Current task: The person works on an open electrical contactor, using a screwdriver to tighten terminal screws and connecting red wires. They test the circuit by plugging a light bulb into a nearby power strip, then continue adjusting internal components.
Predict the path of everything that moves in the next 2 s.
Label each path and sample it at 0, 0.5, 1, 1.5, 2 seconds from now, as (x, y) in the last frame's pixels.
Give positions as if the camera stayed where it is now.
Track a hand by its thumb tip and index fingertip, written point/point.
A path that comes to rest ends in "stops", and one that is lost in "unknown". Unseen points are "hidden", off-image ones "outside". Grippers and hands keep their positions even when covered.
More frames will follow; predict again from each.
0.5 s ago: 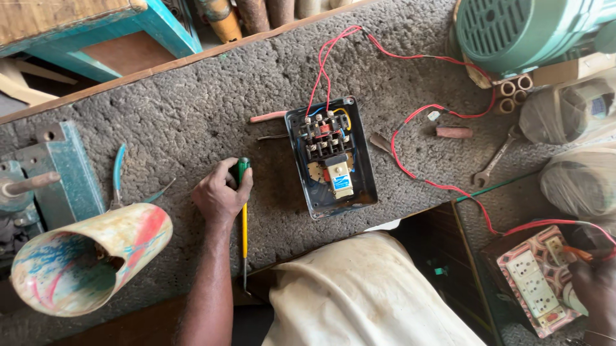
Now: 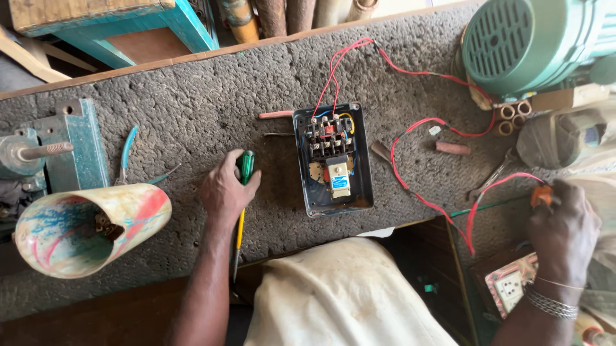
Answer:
green-handled screwdriver with yellow shaft: (243, 207) (286, 176) (399, 156) (412, 148) (418, 144)
orange plug with red wire: (542, 195) (527, 188) stops
left hand: (256, 175)/(238, 156) (284, 185)/(279, 177) (367, 178)/(379, 161) (367, 165)/(381, 152) (369, 161)/(383, 153)
right hand: (548, 201)/(556, 195) (385, 177)/(402, 124) (401, 154)/(450, 117) (381, 164)/(443, 124) (386, 147)/(451, 109)

